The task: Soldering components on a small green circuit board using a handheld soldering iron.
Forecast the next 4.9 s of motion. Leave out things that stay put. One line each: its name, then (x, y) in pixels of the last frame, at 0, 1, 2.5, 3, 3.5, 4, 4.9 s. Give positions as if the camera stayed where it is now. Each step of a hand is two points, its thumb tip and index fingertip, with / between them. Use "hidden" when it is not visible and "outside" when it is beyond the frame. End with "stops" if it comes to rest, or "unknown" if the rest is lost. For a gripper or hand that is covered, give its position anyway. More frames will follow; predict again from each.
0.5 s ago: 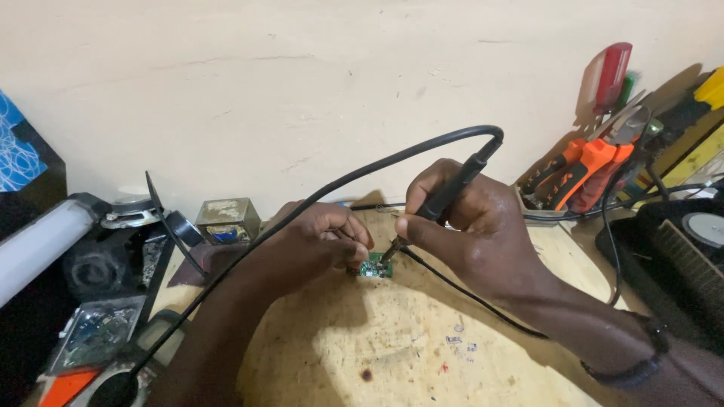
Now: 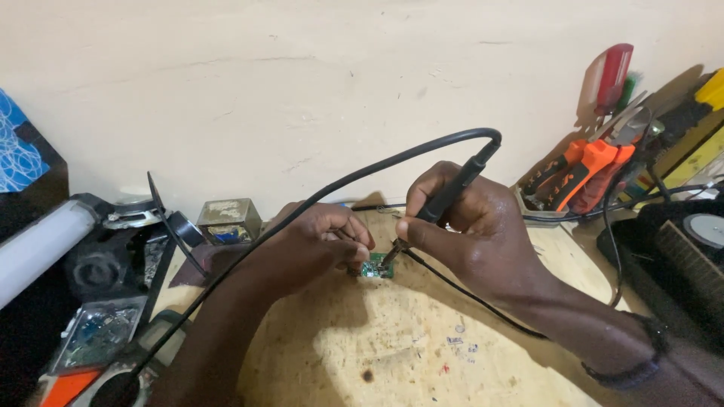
black soldering iron: (443, 199) (441, 200) (52, 359) (67, 325) stops
thin solder wire: (352, 241) (351, 240) (364, 208) (359, 203) (351, 186) hidden hidden
dark metal tweezers: hidden hidden (486, 237) (486, 237) (478, 228) (472, 221) (428, 174)
left hand: (367, 248)/(369, 253) (366, 246)/(367, 253) (353, 195)/(357, 184) (346, 191)/(349, 183) (371, 196)/(376, 186) (341, 228)/(350, 218) (367, 286)/(374, 258)
right hand: (397, 222)/(410, 222) (395, 224)/(410, 222) (55, 359)/(25, 341) (154, 295)/(78, 286) (384, 221)/(370, 202) (489, 224)/(485, 224) (426, 176)/(418, 200)

